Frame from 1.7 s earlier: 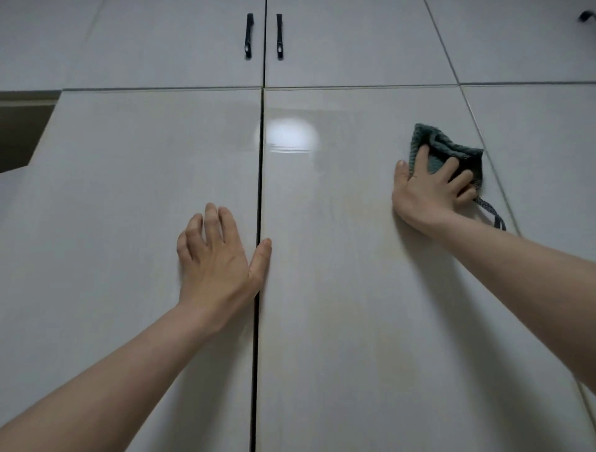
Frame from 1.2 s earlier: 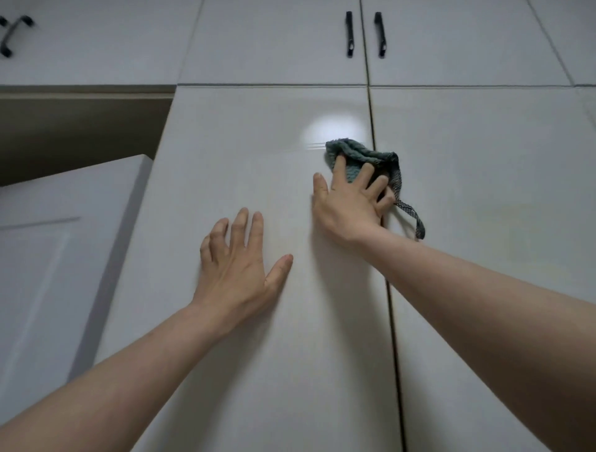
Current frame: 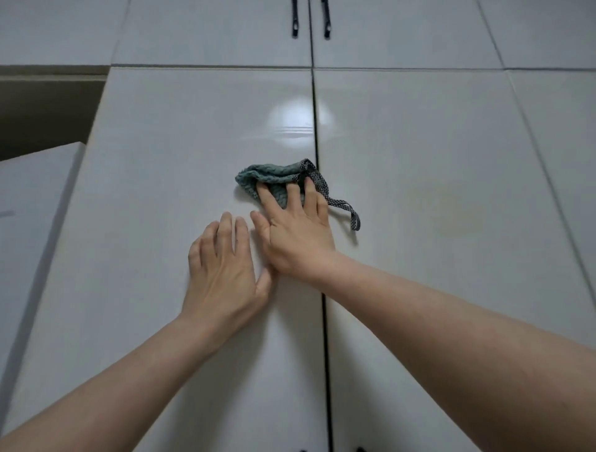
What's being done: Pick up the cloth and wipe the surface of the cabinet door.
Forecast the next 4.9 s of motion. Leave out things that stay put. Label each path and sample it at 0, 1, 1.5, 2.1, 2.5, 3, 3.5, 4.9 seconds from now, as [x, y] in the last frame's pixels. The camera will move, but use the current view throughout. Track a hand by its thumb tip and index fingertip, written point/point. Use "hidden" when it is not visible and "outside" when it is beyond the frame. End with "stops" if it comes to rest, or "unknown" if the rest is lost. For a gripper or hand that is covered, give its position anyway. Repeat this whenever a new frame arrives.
green cleaning cloth: [282, 183] [408, 246] [307, 243] [105, 286] [110, 295] [211, 306] [388, 314] [258, 294]
left hand: [269, 261]/[237, 221] [343, 311]/[303, 266] [243, 344]/[230, 293] [100, 375]/[98, 323] [101, 379]/[89, 332] [163, 370]/[115, 325] [300, 381]/[249, 323] [158, 439]/[142, 370]
right hand: [256, 209]/[260, 178] [406, 271]/[398, 245] [286, 268]/[287, 237] [94, 330]/[92, 301] [105, 335]/[96, 306] [202, 343]/[204, 312] [370, 343]/[374, 309] [232, 329]/[241, 293]

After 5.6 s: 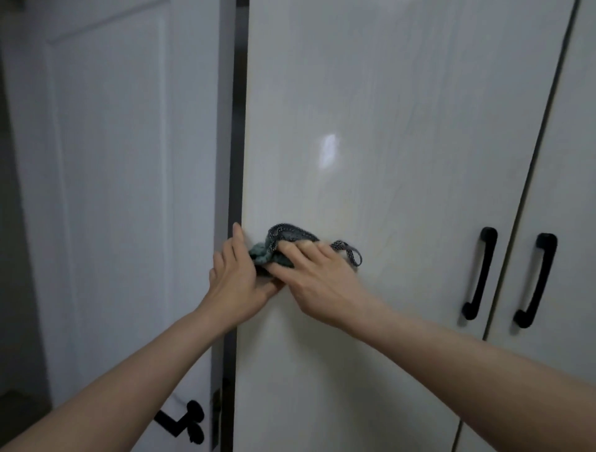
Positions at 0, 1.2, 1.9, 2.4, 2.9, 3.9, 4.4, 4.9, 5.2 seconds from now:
green cleaning cloth: [282, 244] outside outside outside [393, 356] [540, 413] outside outside outside
left hand: [288, 276]/[234, 221] [474, 236]/[441, 172] [545, 298]/[515, 226] [526, 328]/[500, 248] [323, 295]/[298, 250] [320, 361]/[275, 318] [415, 392]/[367, 339] [415, 399]/[374, 341] [365, 406]/[354, 350]
right hand: [294, 280]/[275, 262] outside outside [553, 395]/[572, 377] [372, 387]/[372, 357] [484, 409]/[527, 405] outside outside outside

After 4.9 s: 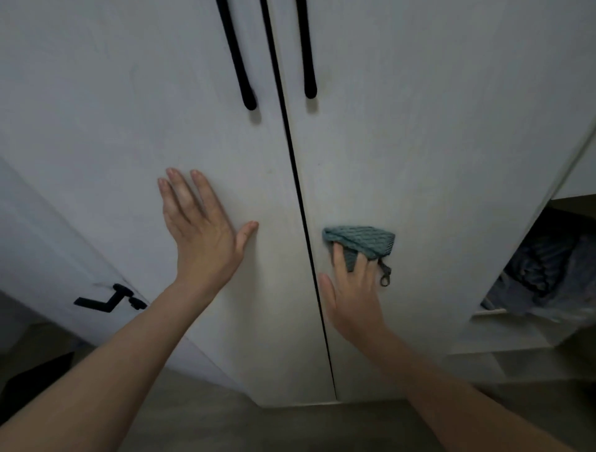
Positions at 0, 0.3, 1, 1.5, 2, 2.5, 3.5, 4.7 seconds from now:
green cleaning cloth: [359, 243] [423, 248] [158, 307] [408, 282] [372, 312] [384, 324] [380, 361] [357, 394]
left hand: [254, 216]/[190, 175] [218, 237]/[179, 191] [145, 252]/[115, 211] [204, 256]/[149, 222] [251, 269]/[196, 240] [264, 299]/[232, 270] [301, 344]/[282, 323] [316, 370]/[302, 350]
right hand: [324, 273]/[333, 257] [380, 246]/[417, 241] [161, 296]/[159, 286] [370, 279]/[395, 266] [337, 305]/[355, 300] [360, 315]/[384, 317] [356, 365]/[380, 353] [340, 387]/[344, 384]

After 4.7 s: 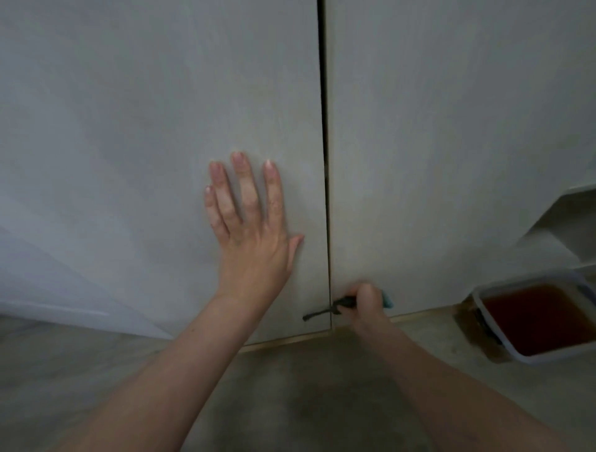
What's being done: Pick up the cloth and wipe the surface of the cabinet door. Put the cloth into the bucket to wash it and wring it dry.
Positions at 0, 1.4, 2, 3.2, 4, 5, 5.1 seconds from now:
green cleaning cloth: [377, 300] outside outside [139, 295] [305, 316] [564, 303] [588, 297]
left hand: [300, 232]/[259, 162] [51, 112]/outside [0, 120]/outside [126, 327]/[122, 293] [247, 346]/[240, 351] [537, 332]/[517, 339] [567, 322]/[539, 327]
right hand: [345, 293]/[350, 288] [118, 70]/outside outside [156, 309]/[140, 305] [317, 331]/[305, 327] [574, 318]/[568, 295] [594, 309]/[591, 285]

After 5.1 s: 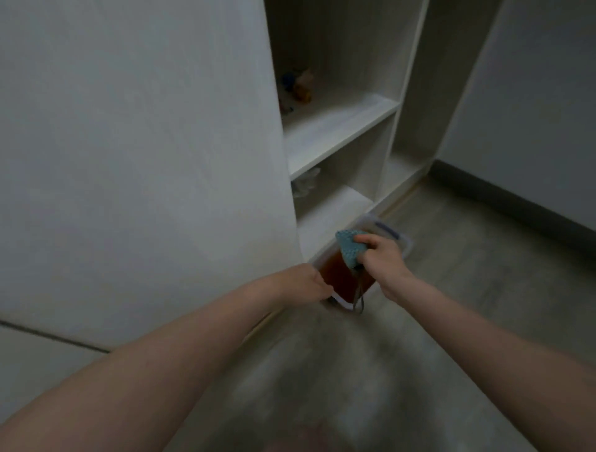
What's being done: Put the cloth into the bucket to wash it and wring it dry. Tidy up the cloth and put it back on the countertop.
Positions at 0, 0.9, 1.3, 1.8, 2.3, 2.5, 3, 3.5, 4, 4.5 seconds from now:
green cleaning cloth: [351, 248] [344, 288] [346, 261] [349, 249] [348, 253] [344, 250] [338, 251] [347, 240] [361, 194] outside
left hand: [330, 285]/[320, 296] [329, 277]/[333, 281] [345, 263]/[349, 253] [343, 245]/[346, 244] [339, 247]/[338, 247] [330, 248]/[330, 252] [332, 252]/[331, 255] [343, 236]/[344, 249] [357, 180]/[358, 195] outside
right hand: [358, 256]/[350, 237] [348, 289]/[349, 288] [345, 255]/[348, 256] [348, 236]/[344, 240] [342, 242]/[340, 241] [342, 251]/[339, 255] [336, 255]/[336, 259] [343, 238]/[341, 248] [361, 171]/[354, 183] unknown

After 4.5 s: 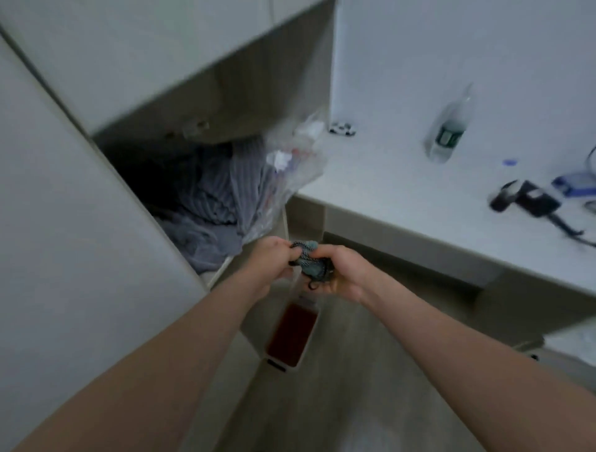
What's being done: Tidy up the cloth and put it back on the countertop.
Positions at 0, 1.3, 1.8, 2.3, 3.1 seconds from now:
green cleaning cloth: [312, 262] [375, 79] [392, 32] [387, 60] [355, 169]
left hand: [300, 249]/[298, 248] [355, 63]/[361, 55] [369, 24]/[400, 8] [364, 59]/[371, 44] [342, 179]/[345, 173]
right hand: [308, 255]/[300, 255] [414, 51]/[409, 51] [407, 40]/[397, 31] [393, 49]/[399, 48] [358, 193]/[354, 183]

